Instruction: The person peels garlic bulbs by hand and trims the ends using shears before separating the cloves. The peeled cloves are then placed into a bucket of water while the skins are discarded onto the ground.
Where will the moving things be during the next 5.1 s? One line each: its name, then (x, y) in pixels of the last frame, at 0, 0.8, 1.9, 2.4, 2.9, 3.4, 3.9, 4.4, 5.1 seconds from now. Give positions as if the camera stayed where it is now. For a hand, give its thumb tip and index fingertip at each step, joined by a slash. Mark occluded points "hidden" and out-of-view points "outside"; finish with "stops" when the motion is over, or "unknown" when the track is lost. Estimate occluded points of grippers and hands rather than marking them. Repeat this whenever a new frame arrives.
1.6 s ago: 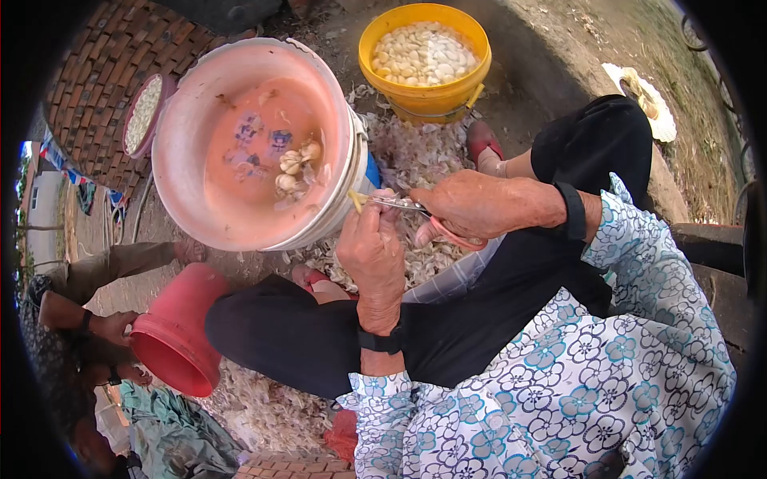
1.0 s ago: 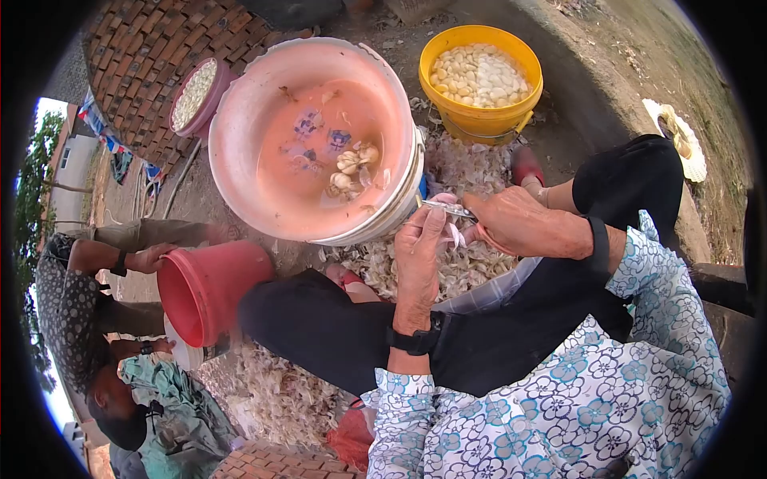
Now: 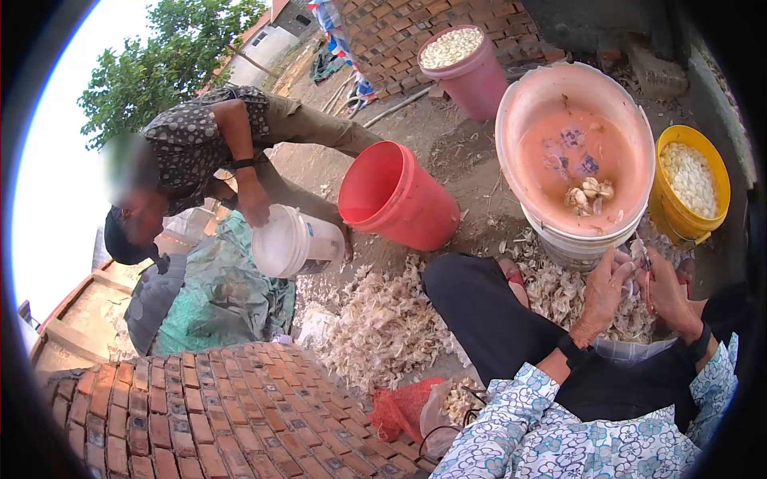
shears with orange-pink handles: (647, 262) (631, 268) (600, 227) (615, 281) (615, 287) (620, 285) (629, 284) (691, 224) (632, 275)
partly peeled garlic bulb: (628, 260) (618, 266) (591, 282) (601, 284) (606, 292) (606, 288) (619, 295) (609, 307) (617, 285)
left hand: (626, 264)/(625, 261) (615, 266)/(612, 264) (593, 272)/(593, 268) (604, 289)/(601, 279) (605, 300)/(606, 296) (610, 296)/(610, 292) (619, 304)/(611, 308) (619, 301)/(617, 306) (612, 276)/(617, 262)
right hand: (641, 272)/(637, 266) (629, 281)/(620, 268) (610, 230)/(593, 212) (611, 296)/(617, 290) (611, 303)/(620, 291) (611, 294)/(613, 281) (620, 291)/(619, 285) (690, 238)/(686, 215) (632, 291)/(625, 277)

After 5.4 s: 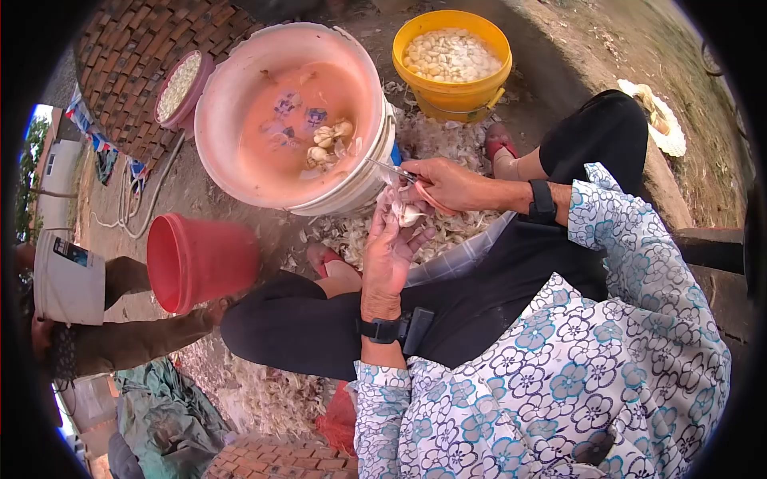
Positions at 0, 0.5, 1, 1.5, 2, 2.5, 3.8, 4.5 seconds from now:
shears with orange-pink handles: (413, 181) (405, 197) (414, 182) (405, 209) (404, 218) (395, 223) (394, 208) (424, 75)
partly peeled garlic bulb: (404, 212) (392, 211) (386, 219) (386, 220) (386, 221) (384, 227) (379, 225) (392, 208)
left hand: (392, 214)/(392, 191) (389, 214)/(384, 198) (381, 213)/(381, 200) (375, 207)/(385, 212) (373, 218)/(379, 208) (379, 220)/(389, 221) (359, 213)/(379, 209) (408, 210)/(395, 195)
right hand: (414, 191)/(395, 187) (412, 210)/(407, 200) (410, 193)/(416, 197) (405, 223)/(400, 213) (392, 234)/(399, 226) (393, 234)/(404, 218) (384, 224)/(383, 225) (435, 94)/(425, 83)

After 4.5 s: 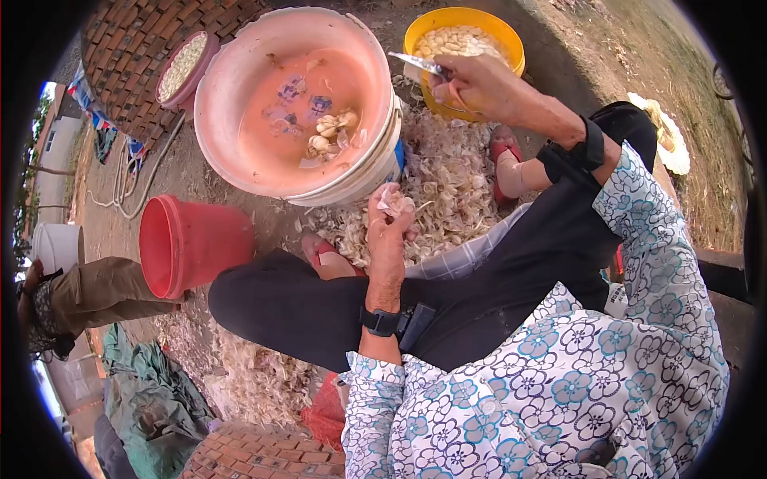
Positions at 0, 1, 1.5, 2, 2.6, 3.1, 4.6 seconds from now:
shears with orange-pink handles: (439, 71) (412, 197) (418, 180) (414, 171) (411, 184) (437, 132) (396, 203)
partly peeled garlic bulb: (394, 205) (392, 196) (394, 206) (392, 211) (398, 212) (397, 206) (374, 212)
left hand: (411, 208)/(398, 191) (404, 210)/(399, 202) (398, 207)/(393, 193) (402, 209)/(390, 199) (405, 211)/(396, 205) (398, 206)/(392, 194) (374, 197)/(393, 196)
right hand: (448, 90)/(438, 78) (419, 205)/(406, 189) (401, 191)/(400, 191) (414, 179)/(405, 162) (408, 200)/(405, 195) (415, 153)/(411, 149) (394, 209)/(382, 184)

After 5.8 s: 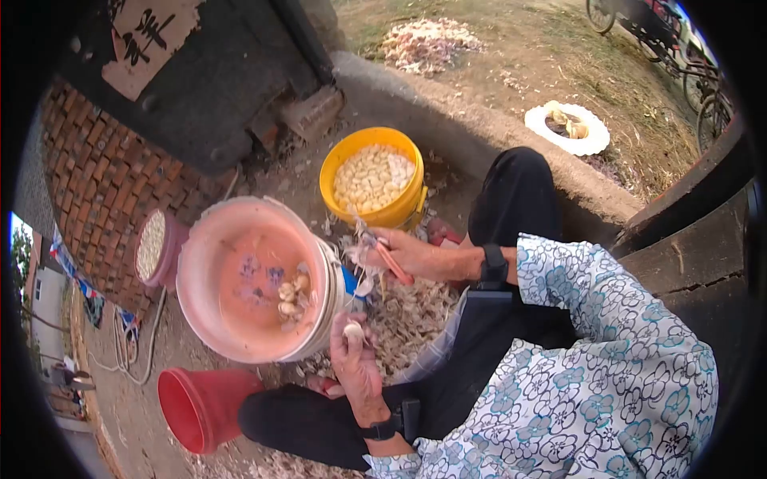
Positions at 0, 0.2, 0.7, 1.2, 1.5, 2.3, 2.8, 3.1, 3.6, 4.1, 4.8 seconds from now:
shears with orange-pink handles: (380, 248) (393, 275) (385, 298) (385, 306) (373, 309) (379, 300) (382, 302) (384, 307) (355, 186) (391, 325) (391, 330)
partly peeled garlic bulb: (354, 333) (351, 322) (373, 316) (373, 327) (365, 328) (370, 324) (372, 330) (367, 328) (366, 328) (367, 323) (359, 329)
left hand: (355, 333)/(342, 313) (357, 325)/(342, 310) (377, 319)/(365, 310) (370, 329)/(364, 325) (372, 321)/(364, 321) (376, 321)/(375, 325) (378, 327)/(378, 326) (368, 331)/(370, 330) (370, 329)/(359, 313) (366, 327)/(336, 315) (358, 330)/(351, 315)
right hand: (362, 257)/(363, 255) (395, 276)/(381, 269) (384, 313)/(367, 305) (374, 322)/(372, 319) (370, 327)/(371, 316) (367, 311)/(370, 315) (376, 320)/(376, 315) (389, 330)/(376, 324) (362, 213)/(353, 207) (391, 338)/(399, 323) (392, 345)/(407, 342)

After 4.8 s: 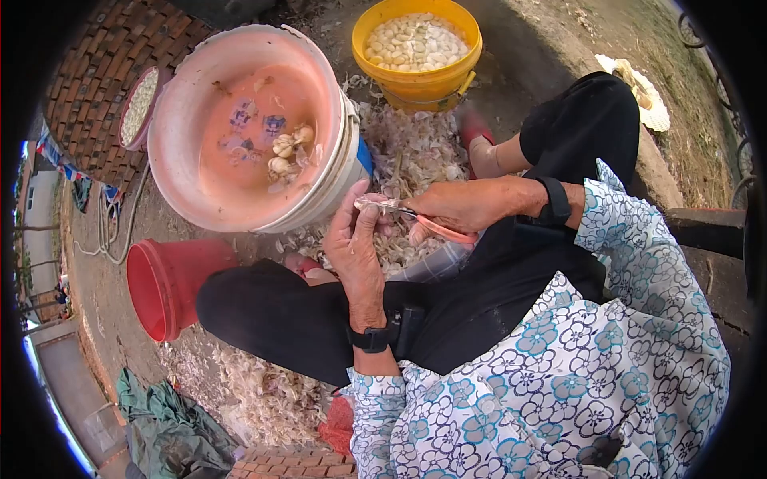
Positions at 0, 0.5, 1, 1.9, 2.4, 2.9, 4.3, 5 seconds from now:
shears with orange-pink handles: (415, 214) (412, 195) (396, 204) (404, 194) (409, 165) (422, 168) (410, 205) (412, 174)
partly peeled garlic bulb: (372, 204) (367, 213) (359, 218) (385, 212) hidden hidden hidden hidden
garlic bulb with long stem: (284, 145) (284, 145) (284, 145) (284, 145) (284, 145) (284, 145) (284, 145) (260, 128)
left hand: (372, 204)/(365, 184) (368, 204)/(362, 188) (345, 208)/(342, 190) (378, 208)/(375, 200) (332, 202)/(355, 203) (414, 281)/(443, 263) (298, 155)/(293, 138) (257, 135)/(259, 116)
right hand: (412, 235)/(430, 236) (403, 218)/(426, 230) (382, 221)/(393, 213) (399, 202)/(402, 208) (395, 180)/(392, 183) (433, 181)/(410, 176) (424, 213)/(402, 209) (422, 182)/(401, 175)

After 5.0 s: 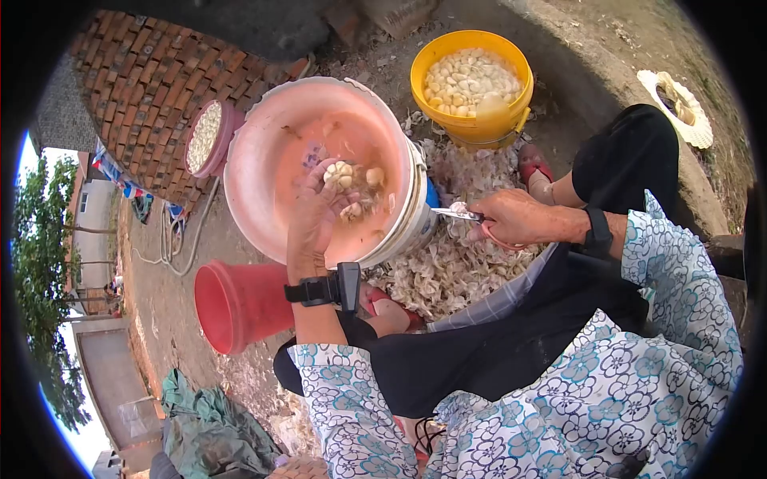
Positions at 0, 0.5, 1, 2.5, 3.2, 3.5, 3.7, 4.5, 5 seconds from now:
shears with orange-pink handles: (478, 218) (465, 192) (437, 216) (460, 222) (471, 242) (473, 209) (456, 224) (461, 227) (473, 199)
garlic bulb with long stem: (339, 176) (389, 220) (413, 229) (408, 225) (416, 250) (413, 244) (441, 240) (434, 248) (439, 267)
left hand: (337, 183)/(337, 163) (373, 226)/(374, 203) (399, 225)/(412, 211) (377, 222)/(393, 207) (386, 226)/(409, 236) (376, 218)/(410, 230) (410, 214)/(429, 225) (408, 213)/(422, 225) (436, 229)/(441, 218)
right hand: (487, 226)/(469, 218) (453, 206)/(451, 210) (419, 235)/(425, 216) (460, 247)/(460, 220) (487, 261)/(480, 249) (480, 210)/(468, 196) (447, 243)/(459, 236) (448, 243)/(446, 234) (461, 217)/(455, 230)

